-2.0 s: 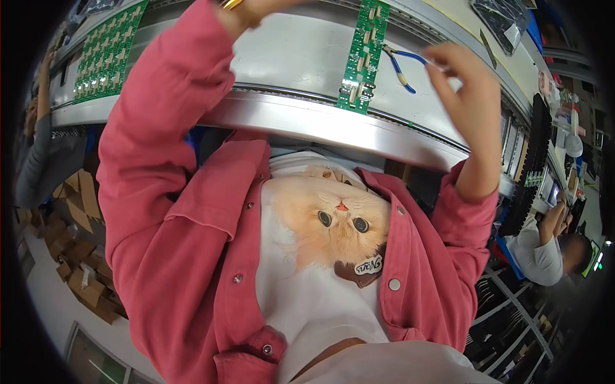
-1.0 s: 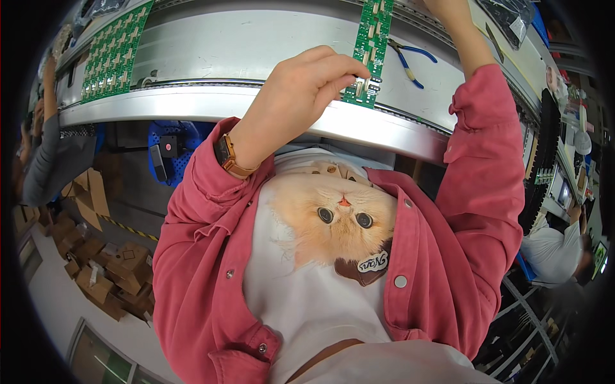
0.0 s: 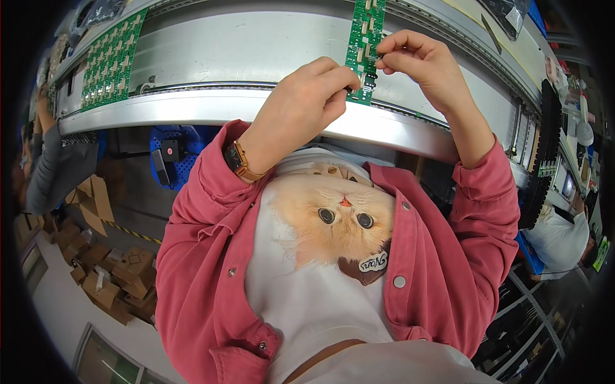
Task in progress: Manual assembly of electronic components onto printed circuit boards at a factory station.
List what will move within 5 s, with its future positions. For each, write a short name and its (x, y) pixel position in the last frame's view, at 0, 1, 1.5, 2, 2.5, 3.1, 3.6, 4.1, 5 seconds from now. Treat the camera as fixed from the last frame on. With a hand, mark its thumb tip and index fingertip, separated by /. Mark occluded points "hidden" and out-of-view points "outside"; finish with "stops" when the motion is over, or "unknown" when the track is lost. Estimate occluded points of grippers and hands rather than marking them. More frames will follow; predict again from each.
small black capacitor: (378, 57) (384, 56) (373, 51) (368, 54) (361, 47) (364, 55) stops
small black capacitor: hidden hidden hidden hidden hidden (343, 15) (328, 46) (331, 48) (335, 52)
small black capacitor: hidden hidden hidden hidden hidden hidden hidden outside (368, 40)
left hand: (339, 97)/(353, 86) (343, 90)/(349, 85) outside outside outside (340, 21)/(345, 14) (314, 46)/(321, 41) (323, 49)/(325, 47) (326, 13)/(329, 11)
right hand: (386, 61)/(376, 51) (396, 67)/(381, 56) (381, 60)/(369, 45) (378, 59)/(369, 47) (370, 49)/(360, 38) (383, 32)/(373, 26) outside outside (380, 48)/(374, 36)

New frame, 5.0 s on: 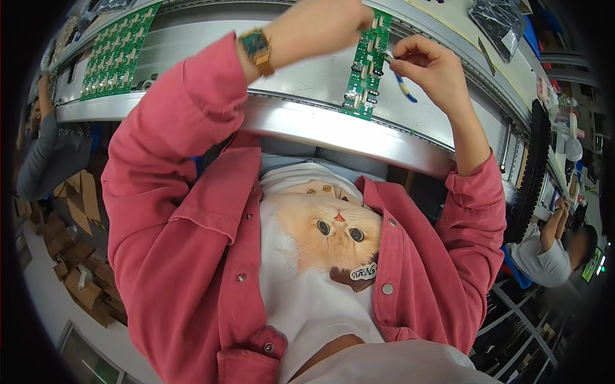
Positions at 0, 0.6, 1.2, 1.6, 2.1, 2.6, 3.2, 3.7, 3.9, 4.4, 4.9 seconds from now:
small black capacitor: (389, 59) (381, 59) (375, 64) stops
small black capacitor: hidden hidden hidden hidden (367, 5) (363, 47) hidden hidden hidden hidden (354, 70)
small black capacitor: hidden hidden hidden hidden hidden hidden hidden hidden hidden (408, 2) (395, 15)
left hand: (348, 29)/(351, 27) outside outside outside (358, 3)/(366, 3) (349, 48)/(354, 47) (355, 71)/(361, 68) (351, 73)/(354, 69) (353, 74)/(355, 72) (355, 70)/(356, 71) (363, 36)/(362, 33)
right hand: (395, 66)/(390, 54) (390, 63)/(382, 55) (385, 63)/(377, 57) (404, 39)/(396, 31) outside outside outside (418, 3)/outside (417, 8)/outside (408, 13)/(402, 4) (401, 24)/(392, 14)

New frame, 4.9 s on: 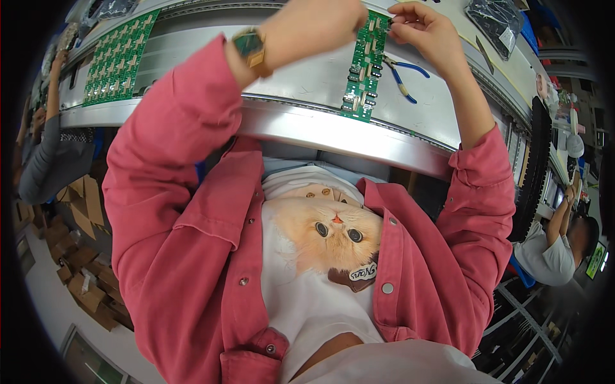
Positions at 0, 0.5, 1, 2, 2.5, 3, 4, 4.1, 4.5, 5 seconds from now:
small black capacitor: (391, 21) (386, 51) (382, 46) (379, 44) (377, 43) (376, 42) (385, 46) stops
small black capacitor: hidden hidden hidden (358, 2) (355, 7) (353, 13) hidden hidden hidden (364, 41)
left hand: (360, 41)/(359, 38) outside outside (355, 4)/(352, 4) (353, 12)/(350, 12) (350, 15)/(348, 16) (360, 32)/(361, 31) (363, 34)/(364, 33) (364, 36)/(365, 37) outside
right hand: (397, 30)/(388, 19) (394, 54)/(387, 44) (391, 49)/(383, 42) (388, 47)/(381, 42) (385, 47)/(379, 41) (384, 45)/(378, 40) outside outside (419, 3)/(418, 0) (403, 27)/(397, 19)

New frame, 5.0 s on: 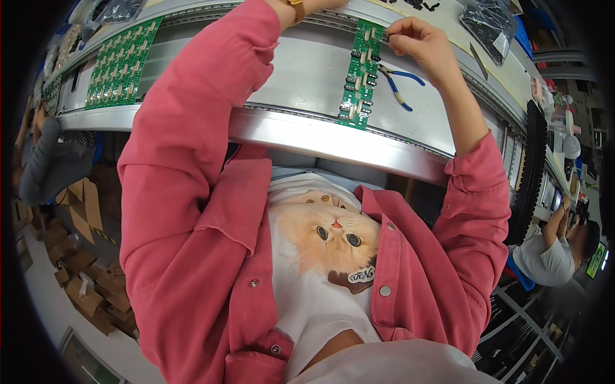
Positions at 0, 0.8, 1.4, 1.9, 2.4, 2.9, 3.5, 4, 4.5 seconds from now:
small black capacitor: (387, 36) (376, 50) stops
small black capacitor: hidden hidden (363, 16) (354, 56) hidden hidden (354, 59) stops
small black capacitor: hidden hidden hidden hidden (390, 0) (387, 7) (381, 35) stops
left hand: outside outside (359, 20)/(359, 21) (344, 54)/(349, 52) (345, 58)/(347, 55) (347, 51)/(346, 51) outside outside outside
right hand: (391, 39)/(386, 31) (384, 52)/(378, 47) (392, 41)/(384, 35) (390, 9)/(387, 4) (397, 12)/(392, 9) (396, 18)/(391, 14) (389, 41)/(382, 35) (388, 36)/(379, 33) (387, 35)/(378, 31)

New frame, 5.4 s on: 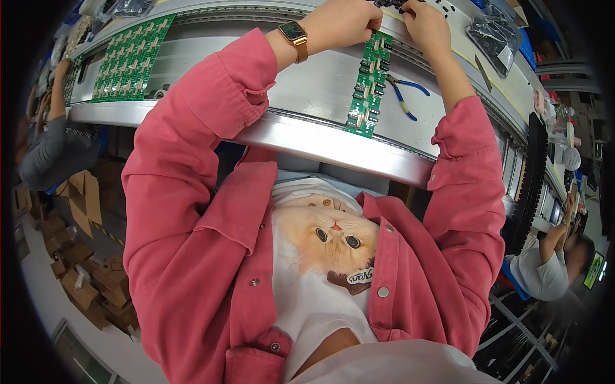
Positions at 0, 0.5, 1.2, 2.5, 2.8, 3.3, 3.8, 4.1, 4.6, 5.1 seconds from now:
narrow green circuit board strip: (369, 84) (369, 84) (369, 84) (369, 84) (369, 84) (369, 84) (369, 84) (369, 84) (375, 80) (407, 64)
small black capacitor: (371, 32) (374, 40) hidden (376, 44) (376, 44) hidden hidden hidden hidden hidden
small black capacitor: hidden (403, 9) (409, 10) (393, 44) (394, 45) (397, 45) (399, 47) (399, 49) hidden hidden
small black capacitor: hidden hidden hidden (382, 6) (384, 25) (383, 49) hidden hidden hidden hidden
left hand: (369, 33)/(369, 33) (368, 36)/(369, 39) (370, 39)/(369, 39) (378, 6)/(379, 6) (380, 27)/(380, 27) (372, 45)/(372, 46) (373, 48)/(374, 48) (373, 50)/(374, 48) (320, 132)/(327, 112) (377, 75)/(371, 57)
right hand: (406, 16)/(404, 14) (407, 15)/(403, 11) (412, 19)/(408, 14) (401, 46)/(394, 39) (403, 47)/(395, 42) (410, 44)/(401, 41) (412, 48)/(403, 45) (409, 51)/(404, 46) (375, 69)/(395, 48) (420, 43)/(446, 15)

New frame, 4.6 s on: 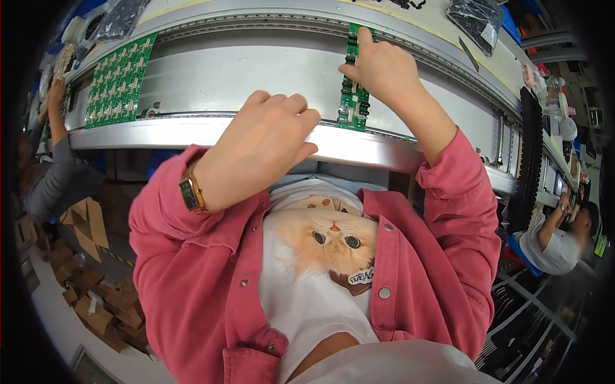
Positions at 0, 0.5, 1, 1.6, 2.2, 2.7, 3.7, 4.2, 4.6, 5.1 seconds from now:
narrow green circuit board strip: (357, 77) (377, 60) (391, 64) (544, 147) (540, 156) (534, 164) stops
narrow green circuit board strip: hidden hidden hidden hidden hidden hidden (148, 54) (78, 118) (122, 53) (373, 53)
left hand: (302, 138)/(307, 117) (349, 73)/(341, 56) (379, 72)/(374, 57) (486, 101)/(483, 93) (508, 92)/(503, 86) (525, 214)/(521, 206) (171, 209)/(167, 215) (99, 169)/(101, 177) (138, 137)/(137, 146) (275, 85)/(268, 94)
right hand: (352, 66)/(369, 42) (392, 33)/(415, 1) (436, 36)/(459, 9) (571, 140)/(576, 149) (569, 150)/(571, 162) (563, 146)/(561, 140) (161, 62)/(172, 66) (81, 114)/(84, 116) (134, 49)/(135, 56) (383, 58)/(389, 66)

